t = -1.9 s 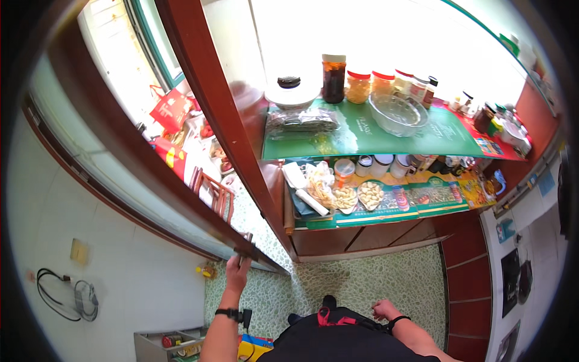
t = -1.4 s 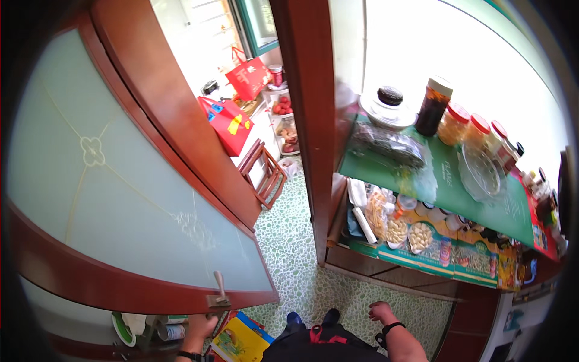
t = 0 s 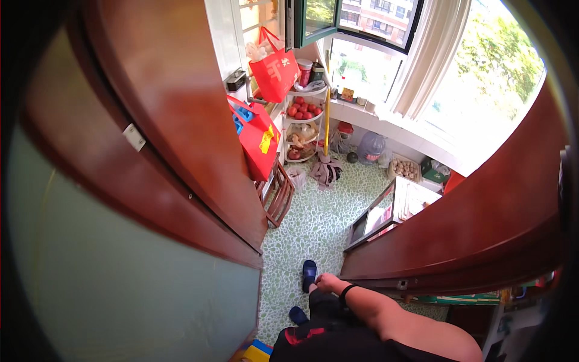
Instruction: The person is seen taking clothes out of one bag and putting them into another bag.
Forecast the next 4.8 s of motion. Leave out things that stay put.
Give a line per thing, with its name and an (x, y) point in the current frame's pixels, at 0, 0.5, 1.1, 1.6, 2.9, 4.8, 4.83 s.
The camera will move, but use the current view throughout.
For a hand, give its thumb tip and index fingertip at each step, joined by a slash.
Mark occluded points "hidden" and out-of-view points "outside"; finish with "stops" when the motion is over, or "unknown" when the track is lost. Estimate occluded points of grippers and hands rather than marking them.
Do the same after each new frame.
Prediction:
red tote bag with yellow lettering: (258, 141) (258, 141) (258, 141) (258, 141) (246, 137) (292, 186) (290, 189)
blue tote bag with white lettering: (241, 118) (241, 118) (241, 118) (241, 118) (241, 118) (312, 161) (311, 163)
red fabric bag strap: hidden hidden hidden hidden (228, 116) (302, 162) (304, 165)
left hand: outside (216, 329)/(216, 335) (237, 290)/(236, 295) (258, 270)/(258, 274) (237, 130)/(234, 130) (295, 172)/(298, 166) (295, 172)/(298, 166)
right hand: (314, 287)/(310, 287) (330, 257)/(327, 261) (344, 242)/(341, 243) (347, 209)/(342, 209) (269, 116)/(262, 116) (311, 156)/(310, 156) (312, 160)/(311, 159)

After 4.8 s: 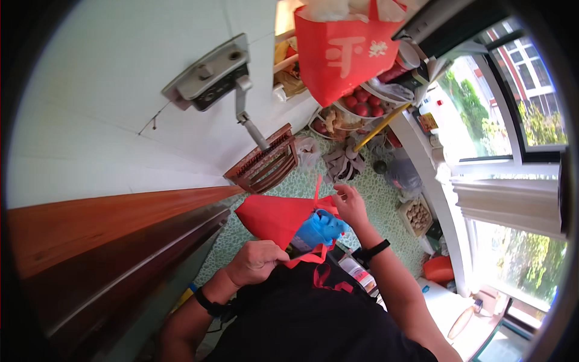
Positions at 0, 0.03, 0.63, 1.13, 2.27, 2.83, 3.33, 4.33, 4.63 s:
red tote bag with yellow lettering: (282, 224) (280, 223) (268, 224) (277, 221) (311, 203) (309, 211) (300, 200) (291, 197) (291, 196)
blue tote bag with white lettering: (320, 229) (318, 228) (289, 230) (284, 226) (297, 219) (308, 247) (302, 240) (291, 237) (290, 238)
red fabric bag strap: (318, 190) (319, 193) (283, 190) (318, 174) (380, 180) (357, 184) (360, 200) (337, 189) hidden
left hand: (278, 259)/(284, 260) (278, 261)/(284, 261) (257, 263)/(264, 262) (264, 255)/(262, 252) (262, 219)/(263, 220) (312, 195)/(311, 207) (295, 199)/(295, 210) (277, 191)/(281, 203) (275, 193)/(279, 204)
right hand: (332, 195)/(333, 189) (331, 197)/(332, 191) (307, 217)/(303, 202) (313, 202)/(311, 209) (360, 205)/(357, 206) (338, 227)/(338, 224) (336, 228)/(334, 223) (326, 222)/(322, 225) (326, 227)/(329, 225)

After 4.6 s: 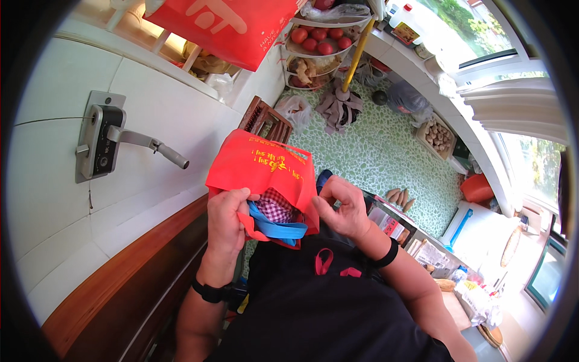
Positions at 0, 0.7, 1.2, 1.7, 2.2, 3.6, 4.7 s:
red tote bag with yellow lettering: (264, 181) (281, 192) (289, 184) (286, 187) (285, 190) (251, 204) (240, 198)
blue tote bag with white lettering: (278, 227) (273, 205) (289, 196) (286, 197) (282, 200) (262, 209) (265, 232)
left hand: (241, 188)/(253, 197) (223, 190)/(236, 205) (227, 197)/(235, 209) (225, 210)/(231, 227) (230, 261)/(223, 254) (242, 243)/(236, 242) (230, 195)/(229, 193)
right hand: (314, 202)/(318, 198) (320, 177)/(320, 175) (337, 173)/(333, 170) (336, 167)/(333, 165) (335, 164)/(332, 162) (268, 155)/(262, 149) (262, 187)/(255, 180)

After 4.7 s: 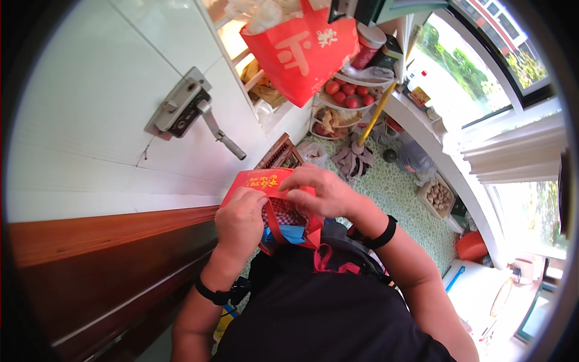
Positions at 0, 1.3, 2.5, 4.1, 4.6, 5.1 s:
red tote bag with yellow lettering: (271, 201) (291, 195) (278, 209) (319, 184) (320, 194) (327, 190)
blue tote bag with white lettering: (286, 234) (295, 231) (285, 251) (302, 197) (300, 209) (308, 202)
red fabric bag strap: hidden (334, 156) hidden (337, 242) hidden hidden
left hand: (263, 197)/(263, 195) (288, 194)/(287, 191) (270, 221)/(269, 221) (277, 196)/(279, 194) (285, 207)/(289, 201) (297, 197)/(299, 193)
right hand: (292, 195)/(287, 189) (333, 161)/(337, 157) (316, 238)/(315, 232) (342, 220)/(338, 225) (335, 231)/(332, 232) (327, 226)/(325, 227)

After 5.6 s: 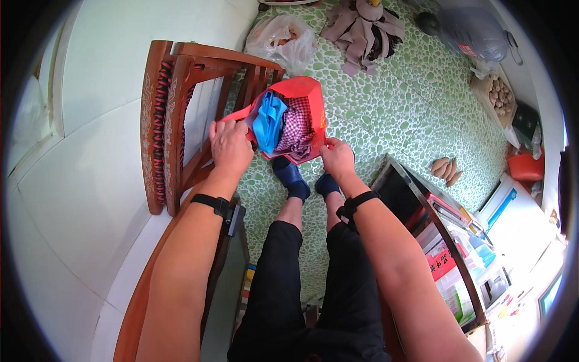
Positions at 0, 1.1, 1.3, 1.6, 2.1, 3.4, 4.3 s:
blue tote bag with white lettering: (268, 121) (251, 140) (264, 172) (270, 201) (312, 202) (295, 179) (364, 213)
red fabric bag strap: hidden (330, 155) (314, 179) (328, 225) (333, 248) (345, 240) (365, 257)
left hand: (243, 135)/(243, 131) (232, 160)/(224, 148) (239, 197)/(234, 176) (225, 212)/(234, 194) (304, 231)/(280, 196) (247, 200)/(258, 192) (338, 245)/(340, 235)
right hand: (322, 146)/(324, 144) (319, 156)/(321, 148) (303, 172)/(306, 165) (315, 190)/(314, 202) (323, 209)/(321, 210) (373, 202)/(354, 195) (378, 207)/(361, 217)

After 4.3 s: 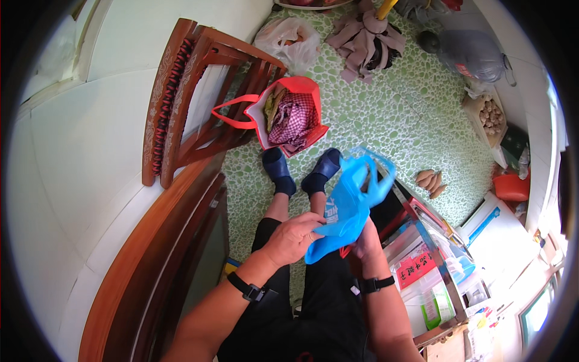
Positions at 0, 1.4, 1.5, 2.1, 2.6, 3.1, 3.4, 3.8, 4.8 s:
blue tote bag with white lettering: (348, 206) (301, 182) (300, 179) (317, 194) (336, 196) (313, 200) (315, 186) (307, 188) (305, 199)
red fabric bag strap: (346, 251) (361, 221) (362, 220) (325, 207) (334, 220) (367, 218) (380, 211) (353, 211) (345, 217)
left hand: (321, 233)/(323, 225) (260, 204)/(255, 186) (261, 204)/(257, 187) (303, 253)/(307, 229) (317, 244)/(314, 211) (263, 202)/(265, 204) (252, 202)/(254, 202) (260, 206)/(252, 190) (268, 187)/(267, 183)
right hand: (361, 203)/(345, 212) (357, 219)/(356, 215) (360, 219)/(361, 215) (317, 208)/(314, 207) (321, 214)/(318, 211) (357, 209)/(358, 213) (373, 203)/(372, 206) (349, 203)/(351, 203) (338, 217)/(339, 218)

